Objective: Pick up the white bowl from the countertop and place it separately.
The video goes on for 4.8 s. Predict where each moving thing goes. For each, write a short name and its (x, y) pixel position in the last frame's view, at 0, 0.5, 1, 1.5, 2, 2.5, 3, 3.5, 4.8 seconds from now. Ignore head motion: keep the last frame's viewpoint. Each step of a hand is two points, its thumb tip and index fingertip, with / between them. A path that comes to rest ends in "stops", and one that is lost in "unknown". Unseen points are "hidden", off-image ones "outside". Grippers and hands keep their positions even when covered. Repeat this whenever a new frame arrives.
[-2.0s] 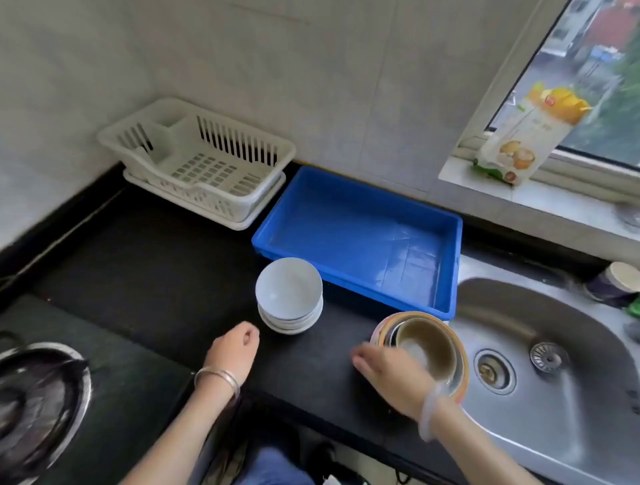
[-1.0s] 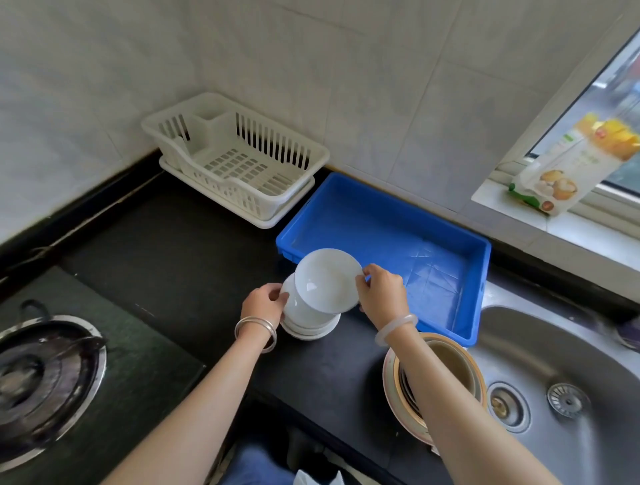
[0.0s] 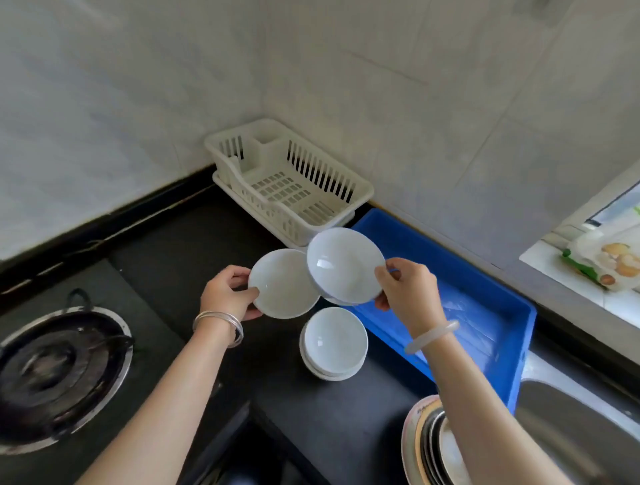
small white bowl: (345, 265) (241, 225) (219, 212) (214, 213) (208, 206) (197, 194) stops
small white bowl: (283, 284) (185, 247) (164, 234) (163, 228) (160, 223) (154, 214) stops
small white bowl: (335, 340) (335, 340) (335, 340) (335, 340) (335, 340) (335, 340) (335, 340) (335, 340) (363, 329)
left hand: (258, 291)/(256, 275) (165, 261)/(157, 250) (150, 247)/(140, 240) (150, 242)/(140, 235) (153, 237)/(147, 238) (149, 228)/(143, 229) (146, 230)/(142, 232) (239, 274)/(245, 271) (307, 324)/(310, 319)
right hand: (384, 269)/(374, 280) (269, 228)/(264, 228) (239, 220)/(240, 219) (232, 217)/(235, 219) (222, 217)/(228, 213) (210, 205)/(216, 203) (210, 200)/(216, 202) (263, 227)/(258, 232) (394, 325)/(392, 320)

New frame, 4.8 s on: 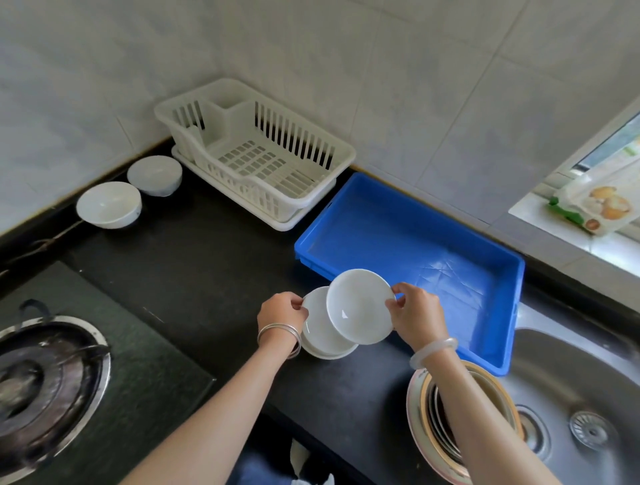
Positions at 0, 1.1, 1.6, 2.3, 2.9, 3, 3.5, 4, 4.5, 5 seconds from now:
small white bowl: (361, 306) (203, 205) (197, 205) (200, 206) (193, 199) stops
small white bowl: (322, 320) (151, 240) (148, 237) stops
shallow white bowl: hidden (333, 325) (333, 325) (333, 325) (333, 325) (333, 325) (333, 325) (333, 325) (331, 322) (347, 296)
left hand: (300, 306)/(302, 301) (125, 254)/(120, 248) (125, 253)/(119, 248) (138, 254)/(130, 253) (137, 251)/(128, 251) (137, 252)/(128, 252) (199, 270)/(200, 263) (299, 324)/(298, 302) (302, 331)/(298, 310) (296, 325)/(292, 307)
right hand: (392, 297)/(389, 292) (234, 208)/(230, 205) (227, 210)/(222, 207) (222, 215)/(225, 213) (213, 207)/(216, 206) (213, 205)/(217, 206) (241, 216)/(236, 221) (354, 315)/(358, 306) (368, 311)/(370, 313) (382, 295)/(377, 293)

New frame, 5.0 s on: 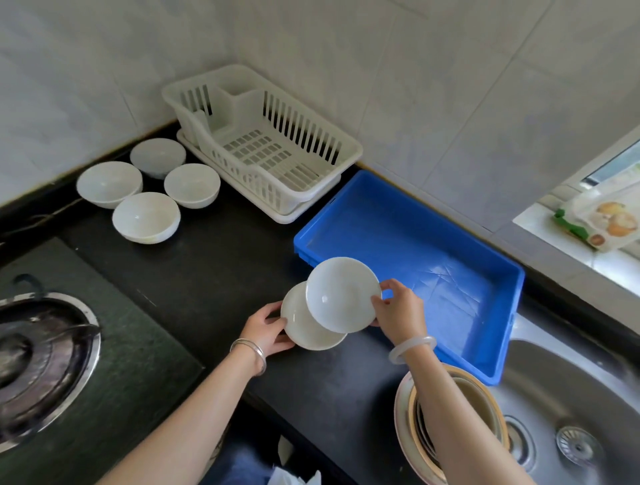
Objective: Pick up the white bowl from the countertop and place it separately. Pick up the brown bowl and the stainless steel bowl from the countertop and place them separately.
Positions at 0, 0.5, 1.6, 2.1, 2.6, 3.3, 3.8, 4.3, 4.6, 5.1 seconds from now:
shallow white bowl: (343, 294) (287, 237) (235, 220) (231, 217) stops
large white bowl: (308, 320) (219, 266) (182, 257) stops
brown bowl: (470, 408) (470, 408) (470, 408) (470, 408) (470, 408) (470, 408) (470, 424) (495, 434) (511, 425) (446, 337)
brown bowl: hidden hidden hidden hidden hidden hidden hidden (438, 420) (445, 409) (374, 326)
left hand: (289, 319)/(287, 301) (192, 283)/(184, 267) (159, 274)/(152, 267) (158, 274)/(152, 272) (203, 297)/(205, 294) (434, 383)/(432, 376) (441, 398)/(441, 381) (441, 389)/(441, 390) (442, 378)/(443, 384) (349, 318)/(351, 317)
right hand: (378, 296)/(373, 293) (313, 243)/(312, 235) (256, 230)/(259, 224) (254, 229)/(257, 224) (283, 244)/(276, 245) (488, 421)/(493, 417) (503, 430)/(507, 433) (522, 443)/(522, 437) (539, 437)/(535, 426) (473, 343)/(474, 337)

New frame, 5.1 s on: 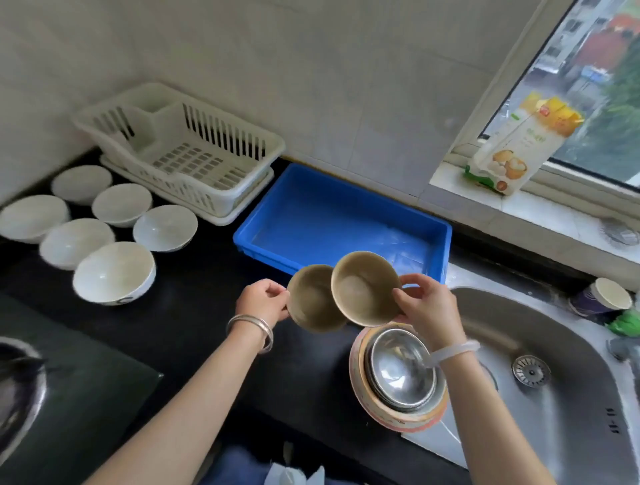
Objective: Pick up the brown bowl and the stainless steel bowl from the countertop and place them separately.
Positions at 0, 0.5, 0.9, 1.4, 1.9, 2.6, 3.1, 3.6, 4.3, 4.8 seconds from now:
brown bowl: (366, 288) (232, 258) (205, 262) stops
brown bowl: (315, 298) (189, 304) (171, 307) (173, 309) (171, 309) (164, 307) stops
stainless steel bowl: (402, 366) (402, 366) (402, 366) (402, 366) (402, 366) (402, 366) (402, 366) (403, 366) (431, 360) (438, 355)
left hand: (287, 294)/(288, 293) (155, 317)/(155, 318) (138, 321)/(136, 322) (136, 322)/(137, 322) (137, 319)/(133, 316) (237, 305)/(240, 296) (373, 345)/(368, 333) (370, 351)/(370, 334) (371, 348)/(375, 325) (370, 338)/(370, 350)
right hand: (395, 290)/(394, 284) (258, 256)/(255, 253) (232, 262)/(231, 255) (228, 262)/(229, 255) (226, 261)/(229, 258) (331, 283)/(323, 287) (436, 363)/(431, 361) (437, 360)/(442, 366) (463, 371)/(467, 374) (469, 366)/(468, 363)

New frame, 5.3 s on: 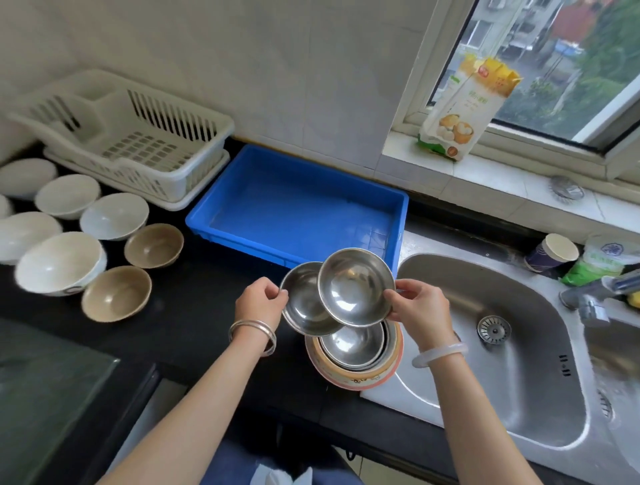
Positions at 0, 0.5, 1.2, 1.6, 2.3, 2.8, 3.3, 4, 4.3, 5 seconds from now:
stainless steel bowl: (356, 287) (245, 261) (203, 270) stops
stainless steel bowl: (310, 299) (195, 316) (173, 325) (171, 324) (163, 324) stops
stainless steel bowl: (352, 342) (352, 342) (352, 342) (352, 342) (352, 342) (352, 342) (352, 342) (368, 329) (382, 319) (390, 319)
left hand: (284, 290)/(282, 297) (162, 321)/(163, 319) (136, 335)/(141, 332) (132, 332)/(140, 328) (127, 315)/(132, 307) (299, 302)/(298, 292) (325, 324)/(324, 309) (328, 323)/(323, 308) (327, 323)/(323, 307) (332, 307)/(328, 309)
right hand: (387, 292)/(384, 288) (276, 263)/(270, 262) (232, 272)/(227, 270) (227, 267)/(228, 262) (240, 260)/(239, 262) (372, 329)/(393, 313) (386, 342)/(391, 326) (402, 330)/(396, 337) (415, 329)/(409, 339) (423, 329)/(417, 334)

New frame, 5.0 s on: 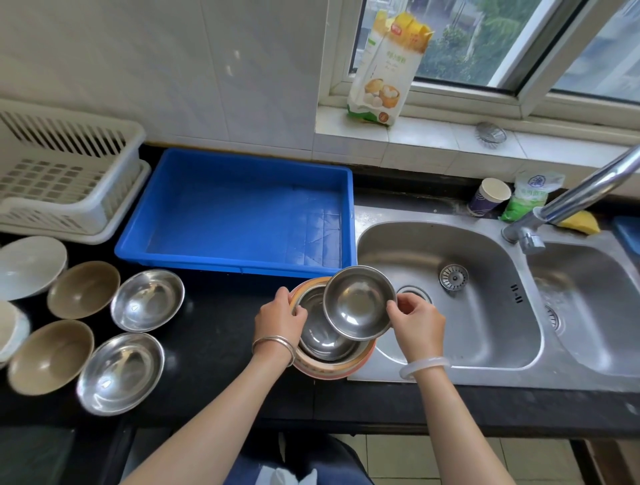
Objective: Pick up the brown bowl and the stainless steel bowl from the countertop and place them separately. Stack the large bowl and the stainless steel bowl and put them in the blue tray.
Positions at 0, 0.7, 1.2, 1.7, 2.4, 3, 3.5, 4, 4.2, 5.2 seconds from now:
stainless steel bowl: (359, 302) (342, 274) (234, 280) (219, 298) (218, 298) stops
wide stainless steel bowl: (325, 326) (298, 304) (213, 352) (210, 369) (212, 369) (209, 370) (197, 374) stops
left hand: (300, 304)/(297, 307) (264, 281)/(265, 288) (167, 357)/(169, 359) (162, 383)/(167, 386) (169, 392)/(170, 393) (154, 392)/(159, 392) (238, 321)/(237, 315) (286, 320)/(289, 312) (281, 314)/(283, 308) (283, 288)/(290, 287)
right hand: (392, 302)/(387, 309) (374, 273)/(368, 269) (264, 271)/(260, 270) (252, 292)/(251, 295) (244, 291)/(245, 287) (245, 287)/(245, 286) (340, 285)/(340, 272) (367, 311)/(364, 322) (361, 324)/(355, 334) (366, 327)/(357, 341)

